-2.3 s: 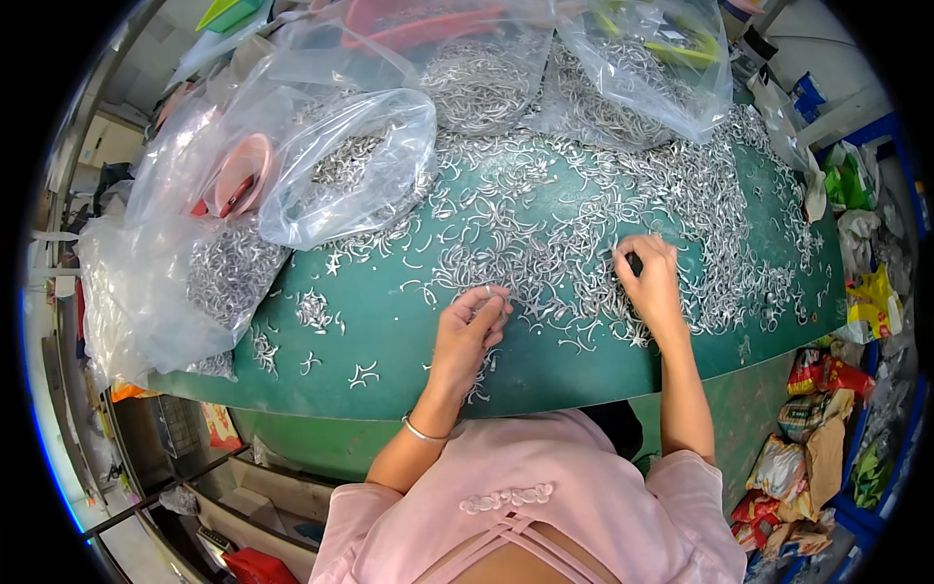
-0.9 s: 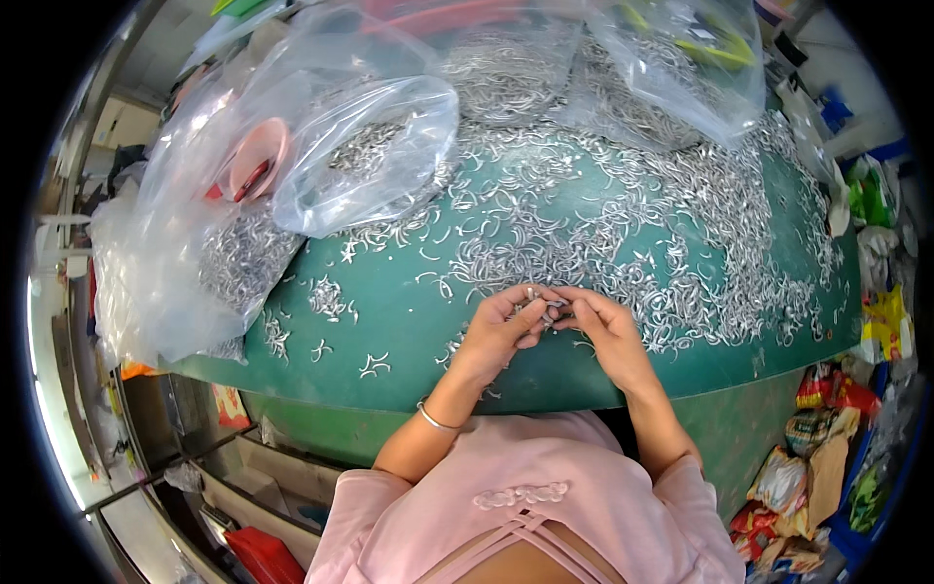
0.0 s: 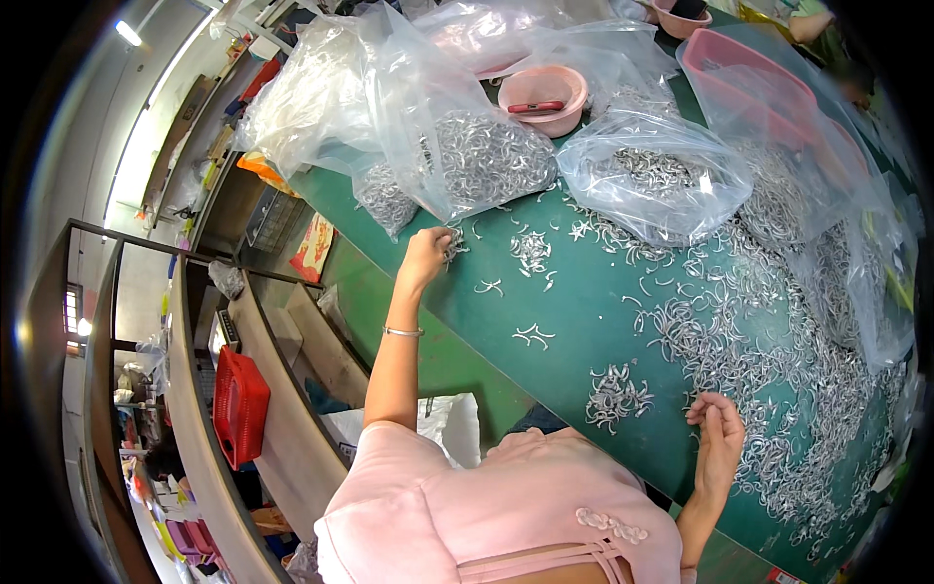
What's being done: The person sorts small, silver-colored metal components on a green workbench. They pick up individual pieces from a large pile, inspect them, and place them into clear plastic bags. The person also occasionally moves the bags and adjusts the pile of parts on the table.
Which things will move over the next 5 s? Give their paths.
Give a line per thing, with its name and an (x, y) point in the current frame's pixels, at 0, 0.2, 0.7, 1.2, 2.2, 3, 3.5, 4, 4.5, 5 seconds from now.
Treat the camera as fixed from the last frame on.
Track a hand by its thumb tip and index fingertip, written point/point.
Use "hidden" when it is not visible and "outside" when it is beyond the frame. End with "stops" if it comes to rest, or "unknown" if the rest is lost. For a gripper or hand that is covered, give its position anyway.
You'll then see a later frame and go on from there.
handful of small silver metal pieces: hidden hidden (551, 295) (572, 313) hidden hidden hidden hidden (572, 241) hidden
left hand: (447, 236)/(450, 231) (441, 234)/(445, 226) (536, 264)/(570, 252) (556, 281)/(587, 268) (585, 232)/(571, 224) (583, 236)/(571, 226) (578, 215)/(574, 221) (584, 242)/(570, 229) (562, 217)/(575, 229) (583, 64)/(590, 73)
right hand: (710, 405)/(700, 396) (710, 406)/(700, 396) (694, 408)/(684, 397) (687, 408)/(680, 397) (685, 410)/(678, 400) unknown

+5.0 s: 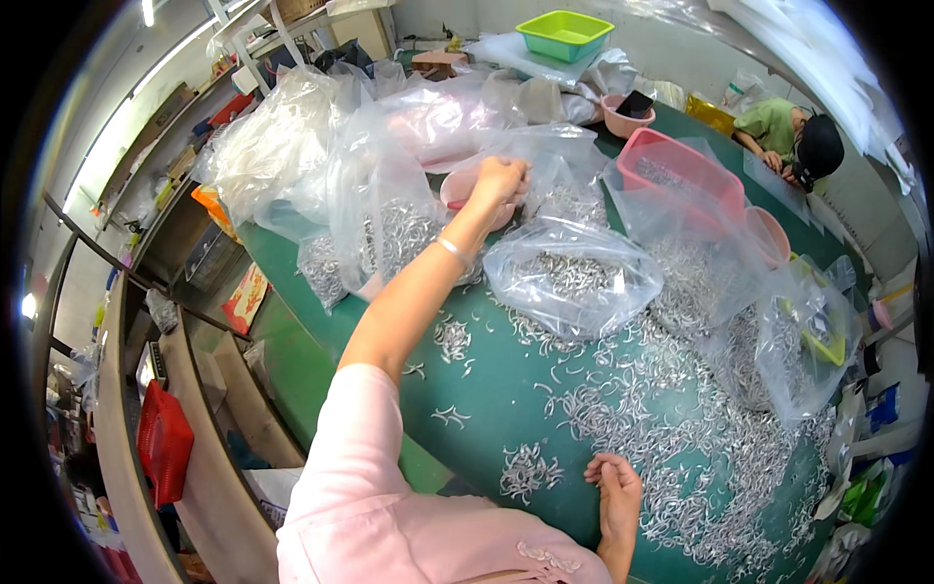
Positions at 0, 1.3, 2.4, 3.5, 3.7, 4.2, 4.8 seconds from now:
bunch of curved silver metal pieces: (527, 472) (527, 472) (527, 472) (527, 472) (527, 472) (518, 473) (496, 505)
left hand: (524, 166)/(530, 175) (559, 171)/(560, 176) (512, 444)/(530, 427) (502, 486)/(519, 486) (484, 513)/(496, 519) (506, 459)/(538, 510) (510, 475)/(524, 498)
right hand: (602, 465)/(594, 457) (611, 459)/(605, 451) (568, 477)/(572, 457) (575, 483)/(572, 467) (567, 471)/(562, 450) (502, 487)/(508, 449) (490, 532)/(482, 512)

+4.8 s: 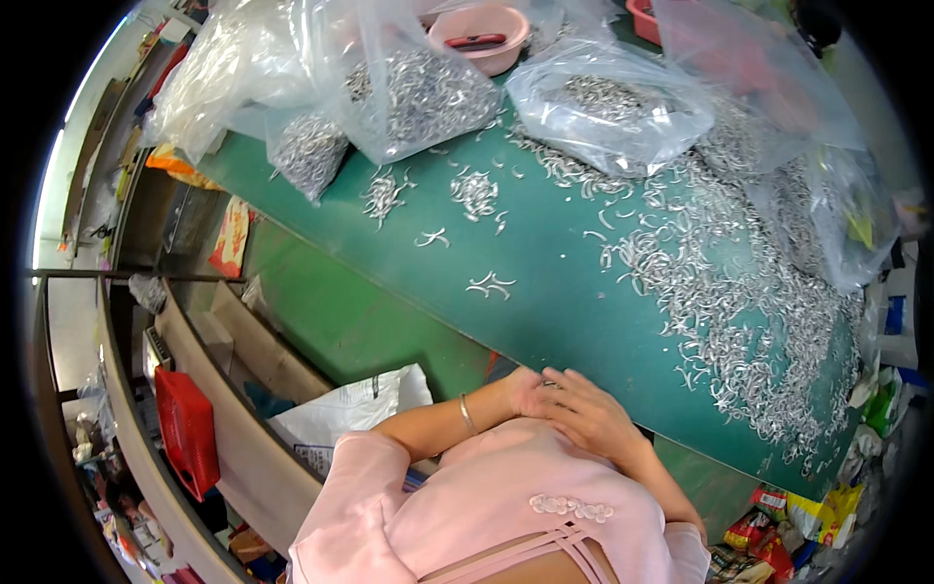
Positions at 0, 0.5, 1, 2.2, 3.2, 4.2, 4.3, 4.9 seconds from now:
bunch of curved silver metal pieces: (552, 388) (541, 394) (540, 285) hidden hidden hidden hidden hidden
small pile of short silver metal pieces: (474, 193) (474, 193) (474, 193) (484, 194) (480, 223) (545, 335) (547, 342) (557, 395)
left hand: (557, 351)/(578, 376) (560, 371)/(564, 383) (556, 244)/(559, 255) (463, 195)/(465, 164) (473, 236)/(438, 188) (553, 344)/(589, 386) (553, 342)/(590, 387) (572, 378)/(585, 392)
right hand: (553, 423)/(541, 401) (570, 415)/(562, 408) (595, 388)/(586, 381) (519, 199)/(507, 177) (483, 232)/(466, 204) (556, 344)/(544, 334) (557, 355)/(545, 344) (525, 234)/(522, 207)

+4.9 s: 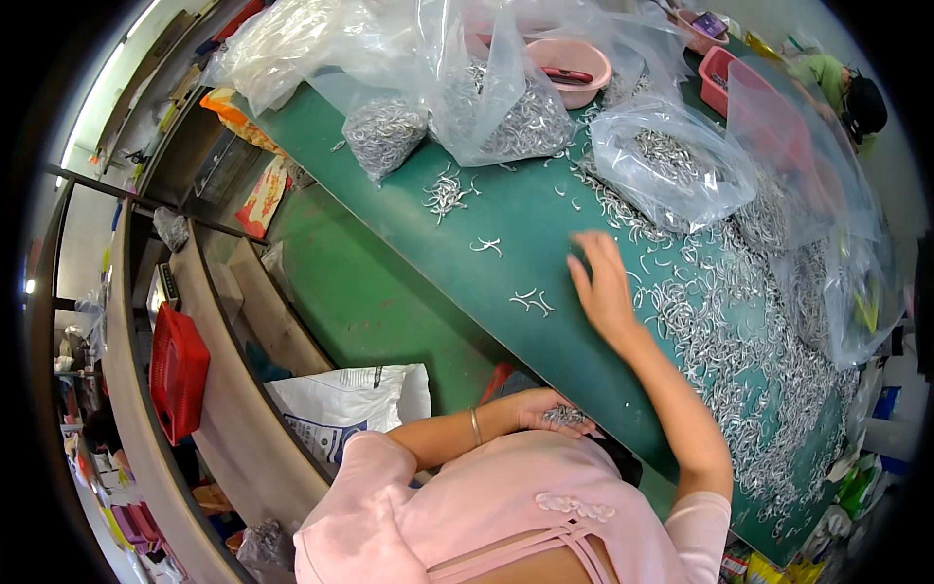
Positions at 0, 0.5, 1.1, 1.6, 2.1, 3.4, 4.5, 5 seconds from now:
small pile of short silver metal pieces: (565, 418) (556, 408) (550, 405) (551, 403) (549, 401) hidden hidden hidden
left hand: (580, 404)/(589, 420) (579, 407)/(570, 416) (576, 394)/(565, 408) (581, 389)/(568, 405) (580, 390)/(565, 401) (366, 44)/(360, 46) (664, 350)/(690, 334) (641, 318)/(681, 311)
right hand: (573, 262)/(576, 237) (577, 204)/(581, 199) (565, 201)/(560, 192) (584, 202)/(578, 194) (643, 172)/(628, 163) (694, 355)/(697, 340) (743, 367)/(767, 348) (695, 366)/(729, 345)

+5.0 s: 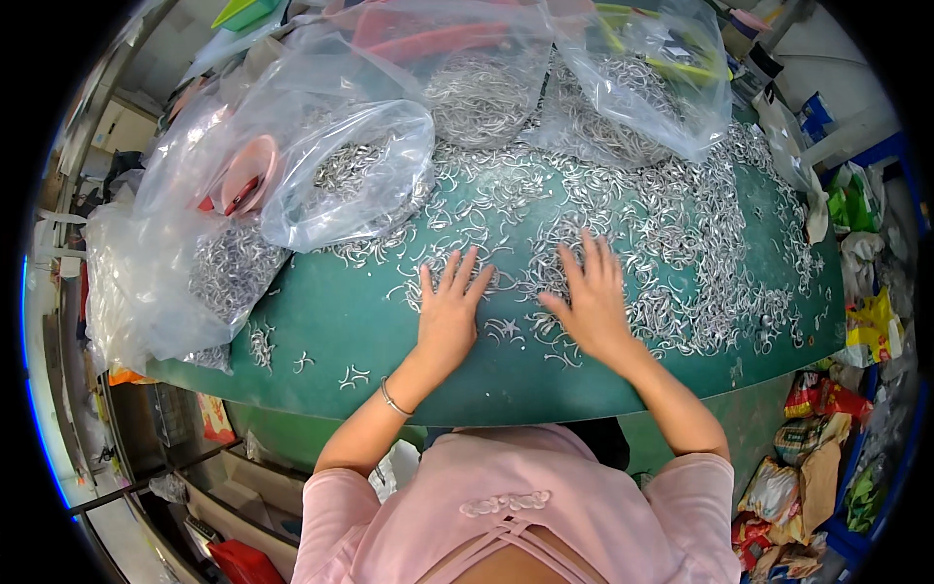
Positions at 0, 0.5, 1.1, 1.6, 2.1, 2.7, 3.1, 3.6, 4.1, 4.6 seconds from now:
small cluster of star-like silver metal pieces: hidden hidden hidden hidden (506, 336) (490, 380) (460, 369) hidden hidden hidden
left hand: (458, 304)/(486, 265) (554, 298)/(575, 267) (470, 329)/(478, 294) (475, 306)/(478, 281) (461, 337)/(460, 312) (486, 353)/(511, 350) (457, 346)/(474, 336) (427, 339)/(427, 309) (425, 339)/(433, 318) (441, 348)/(433, 326)
right hand: (541, 297)/(562, 248) (566, 355)/(561, 332) (549, 337)/(548, 290) (616, 251)/(620, 234) (545, 299)/(544, 278) (506, 334)/(504, 313) (522, 293)/(507, 272) (448, 286)/(436, 245) (579, 288)/(577, 269) (538, 334)/(530, 318)

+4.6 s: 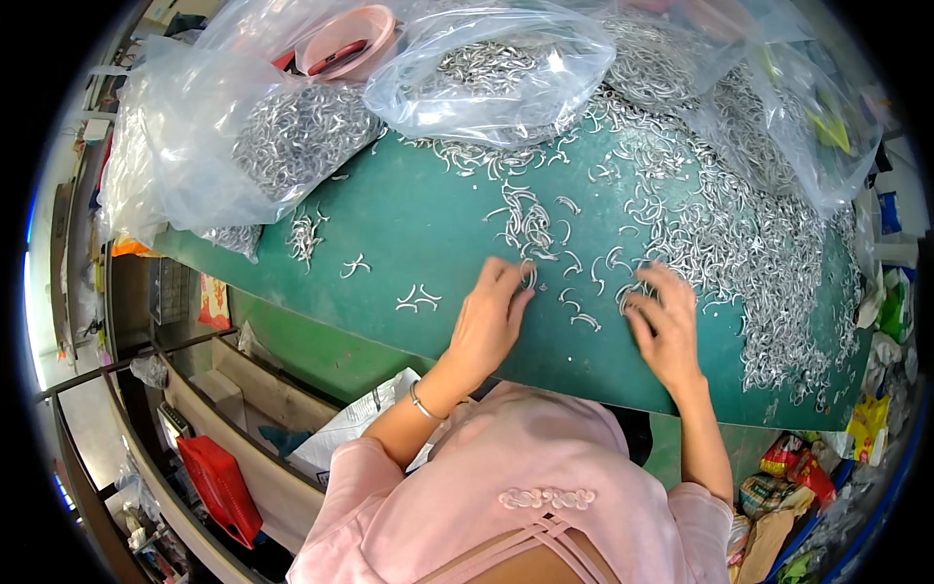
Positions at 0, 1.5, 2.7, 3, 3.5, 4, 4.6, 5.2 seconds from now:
small cluster of star-like silver metal pieces: hidden (467, 307) (380, 275) (288, 254) hidden hidden hidden hidden
left hand: (529, 293)/(530, 268) (466, 309)/(472, 270) (366, 273)/(379, 260) (276, 262)/(277, 239) (386, 21)/(377, 11) (429, 22)/(438, 11) (327, 226)/(307, 211) (367, 257)/(360, 252)
right hand: (631, 312)/(632, 293) (566, 267)/(562, 233) (517, 318)/(507, 303) (525, 322)/(513, 311) (534, 324)/(524, 314) (550, 321)/(541, 310) (514, 340)/(504, 329) (536, 313)/(526, 300)

